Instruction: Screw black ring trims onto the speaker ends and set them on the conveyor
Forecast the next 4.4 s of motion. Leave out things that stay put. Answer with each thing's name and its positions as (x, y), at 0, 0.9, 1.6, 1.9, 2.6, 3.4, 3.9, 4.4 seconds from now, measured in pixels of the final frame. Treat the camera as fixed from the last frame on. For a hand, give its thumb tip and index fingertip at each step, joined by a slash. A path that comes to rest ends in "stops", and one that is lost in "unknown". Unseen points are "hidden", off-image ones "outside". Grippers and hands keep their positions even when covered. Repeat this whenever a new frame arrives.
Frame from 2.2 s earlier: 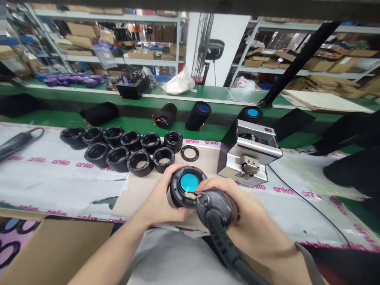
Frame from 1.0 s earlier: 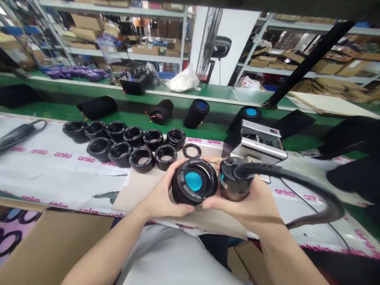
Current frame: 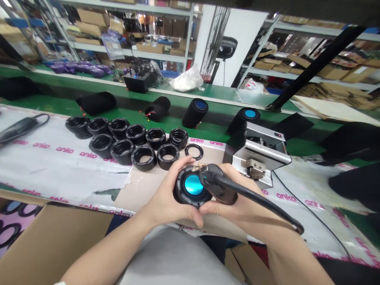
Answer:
black corded electric screwdriver: (218, 185) (214, 197) (360, 226) outside (361, 148) outside outside outside
black cylindrical speaker with blue end: (191, 188) (190, 193) (195, 190) (215, 185) (221, 185) stops
black ring trim: (193, 186) (192, 189) (192, 187) (214, 183) (219, 181) stops
left hand: (206, 229)/(191, 158) (203, 240)/(190, 161) (200, 198)/(192, 166) (222, 195)/(214, 162) (228, 201)/(218, 162) (233, 200)/(218, 162) stops
right hand: (198, 204)/(201, 172) (193, 210)/(199, 184) outside outside (377, 138)/(325, 143) unknown

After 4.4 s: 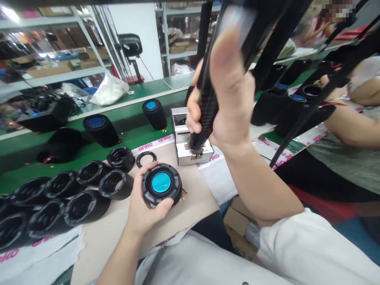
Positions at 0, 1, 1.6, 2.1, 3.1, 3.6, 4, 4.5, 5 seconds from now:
black corded electric screwdriver: (217, 79) (262, 58) (217, 105) (215, 104) hidden hidden hidden (218, 108) (245, 78)
black cylindrical speaker with blue end: (162, 186) (162, 185) (163, 185) (162, 186) (161, 187) (169, 199) (164, 189) stops
left hand: (174, 195)/(155, 166) (173, 199)/(157, 164) (171, 200)/(154, 165) (171, 199)/(154, 164) (171, 203)/(154, 162) (164, 196)/(160, 181) (162, 196)/(150, 171) (170, 202)/(152, 166) (172, 204)/(154, 166)

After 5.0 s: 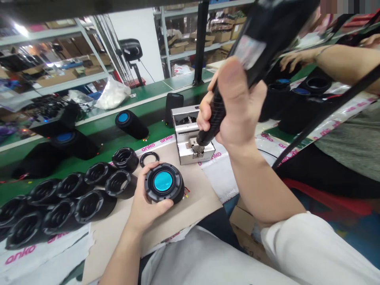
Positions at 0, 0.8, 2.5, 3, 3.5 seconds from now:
black corded electric screwdriver: (237, 75) (221, 93) (118, 98) (7, 80) hidden
right hand: (221, 56)/(212, 98) (218, 73)/(208, 103) unknown

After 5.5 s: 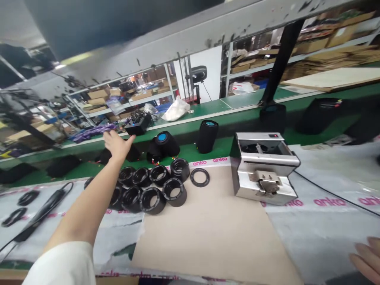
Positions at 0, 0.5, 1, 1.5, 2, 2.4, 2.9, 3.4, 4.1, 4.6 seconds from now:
black corded electric screwdriver: hidden (271, 220) (205, 190) (235, 200) (217, 201) (243, 198) (255, 238) (225, 216) (214, 236) (259, 204)
black cylindrical speaker with blue end: (128, 150) (114, 147) (158, 275) (171, 260) (178, 249) (183, 245) (198, 243) (185, 245) (180, 251) (181, 250)
black ring trim: (200, 177) (200, 177) (202, 192) (207, 198) (210, 198) (219, 192) (203, 230) (191, 231) (190, 240) (190, 244)
left hand: (135, 136)/(117, 131) (122, 142)/(88, 129) outside/(159, 221) outside/(163, 216) (205, 264)/(176, 213) (200, 263)/(180, 205) (220, 266)/(193, 210) (211, 273)/(172, 205) (215, 283)/(178, 201) outside/(186, 216)

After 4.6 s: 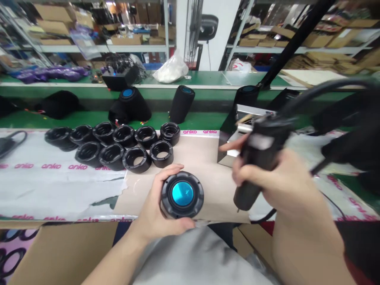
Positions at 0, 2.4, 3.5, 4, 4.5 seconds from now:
black corded electric screwdriver: (259, 162) outside hidden hidden hidden
black cylindrical speaker with blue end: (182, 196) (230, 180) stops
black ring trim: (182, 194) (233, 177) stops
left hand: (196, 234)/(179, 172) (241, 199)/(225, 157) (242, 203)/(223, 158) (243, 203)/(224, 158) (241, 203)/(221, 157)

